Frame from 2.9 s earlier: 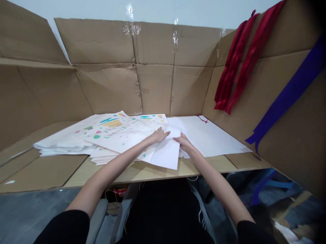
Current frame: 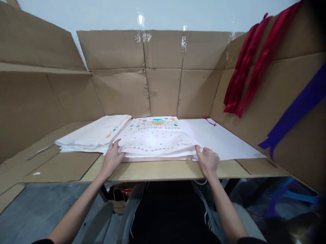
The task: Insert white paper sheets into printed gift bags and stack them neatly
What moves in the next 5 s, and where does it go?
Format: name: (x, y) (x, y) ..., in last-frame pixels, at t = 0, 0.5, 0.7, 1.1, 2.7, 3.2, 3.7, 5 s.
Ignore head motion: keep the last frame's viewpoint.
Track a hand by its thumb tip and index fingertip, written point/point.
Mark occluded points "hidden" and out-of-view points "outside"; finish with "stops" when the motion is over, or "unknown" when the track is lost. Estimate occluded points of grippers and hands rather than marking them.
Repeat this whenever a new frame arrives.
printed birthday gift bag: (157, 138) (155, 137) (154, 137) (152, 136) (145, 137) stops
left hand: (122, 152)/(121, 139) (115, 151)/(116, 140) (114, 150)/(117, 142) (114, 148)/(118, 143) (106, 137)/(106, 139) (104, 133)/(105, 135) (109, 135)/(101, 133) (88, 139)/(99, 133)
right hand: (197, 146)/(200, 155) (195, 148)/(193, 140) (193, 148)/(190, 141) (190, 147)/(186, 142) (168, 147)/(166, 150) stops

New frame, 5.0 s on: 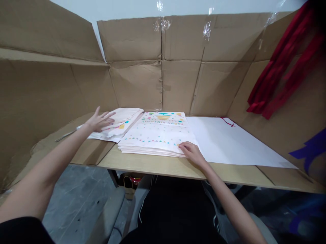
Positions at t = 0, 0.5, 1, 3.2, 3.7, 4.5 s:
printed birthday gift bag: (115, 121) (115, 120) (134, 108) (156, 127) (124, 132) (128, 132)
left hand: (105, 128)/(114, 123) (111, 121)/(110, 116) (131, 77)/(124, 77) (140, 104)/(139, 102) unknown
right hand: (181, 146)/(179, 148) (181, 146)/(179, 148) (178, 141)/(176, 143) (178, 131)/(176, 124) (150, 138)/(148, 122) (171, 120)/(169, 120)

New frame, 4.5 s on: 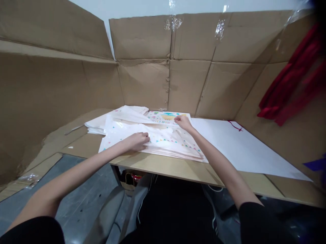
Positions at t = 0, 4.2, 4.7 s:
printed birthday gift bag: (133, 130) (130, 126) (131, 121)
left hand: (145, 147)/(147, 145) (151, 132)/(154, 128) (167, 125)/(164, 126)
right hand: (177, 121)/(174, 120) (165, 121)/(162, 113) (200, 141)/(197, 134)

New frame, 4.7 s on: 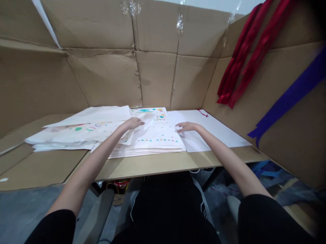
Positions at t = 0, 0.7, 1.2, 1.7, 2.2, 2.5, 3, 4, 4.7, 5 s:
white paper sheet: (206, 130) (206, 131) (208, 130) (209, 130) (209, 132) (209, 132) (209, 133) (210, 134) (217, 141) (210, 131)
left hand: (144, 123)/(141, 124) (149, 123)/(143, 123) (150, 123)/(143, 121) stops
right hand: (177, 133)/(174, 126) (190, 154)/(185, 144) (187, 151)/(185, 142) (188, 155)/(185, 143) (189, 156)/(185, 143) (189, 156)/(186, 145) (189, 153)/(185, 145) (192, 156)/(188, 148) (207, 168)/(201, 165) (208, 125)/(207, 126)

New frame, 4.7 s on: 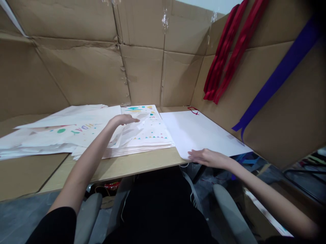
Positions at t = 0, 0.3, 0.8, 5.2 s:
white paper sheet: (201, 135) (195, 126) (195, 127) (167, 125)
right hand: (194, 161)/(188, 159) (194, 120)/(193, 121) (190, 146)/(188, 148) (159, 132)/(156, 134)

